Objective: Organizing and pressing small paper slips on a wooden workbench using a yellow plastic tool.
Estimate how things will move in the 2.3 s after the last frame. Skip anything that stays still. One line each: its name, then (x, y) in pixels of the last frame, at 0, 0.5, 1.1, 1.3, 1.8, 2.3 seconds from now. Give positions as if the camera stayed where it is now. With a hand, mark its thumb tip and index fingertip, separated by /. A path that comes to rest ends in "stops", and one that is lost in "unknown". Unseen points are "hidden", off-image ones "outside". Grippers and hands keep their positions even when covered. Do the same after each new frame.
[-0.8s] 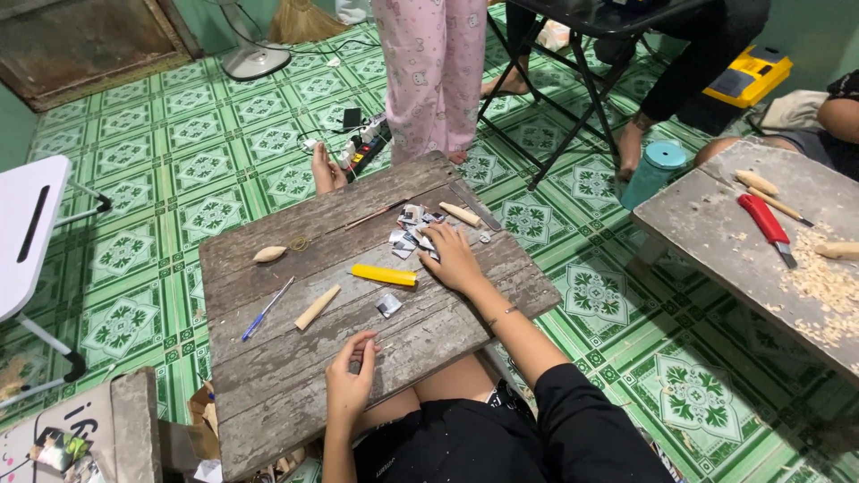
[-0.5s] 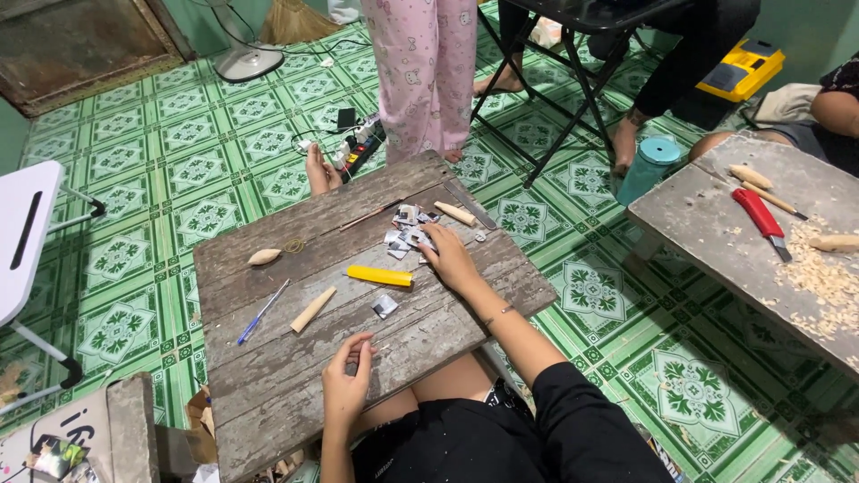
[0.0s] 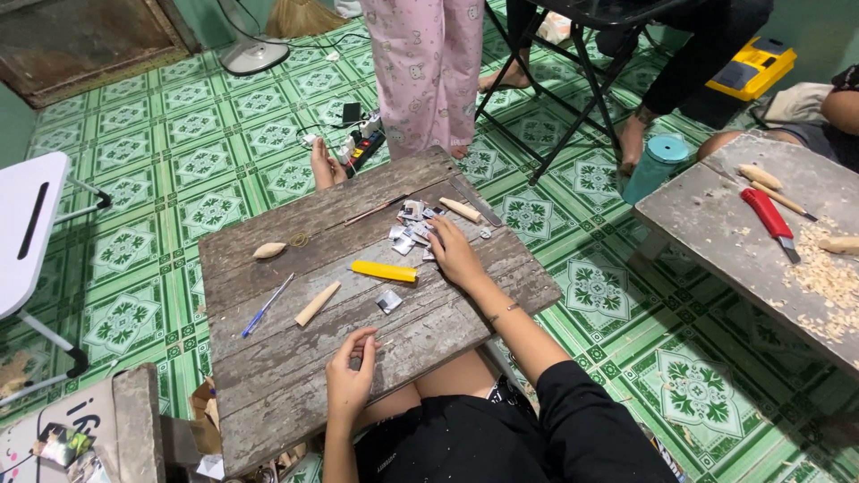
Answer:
left hand: (371, 343)/(375, 332) (371, 342)/(375, 332) (370, 347)/(374, 336) (365, 344)/(372, 336) (355, 344)/(353, 328) (355, 345)/(352, 329)
right hand: (429, 236)/(429, 220) (431, 239)/(424, 231) (399, 305)/(394, 279) (400, 304)/(396, 292) (393, 325)/(384, 310) (431, 249)/(438, 220)

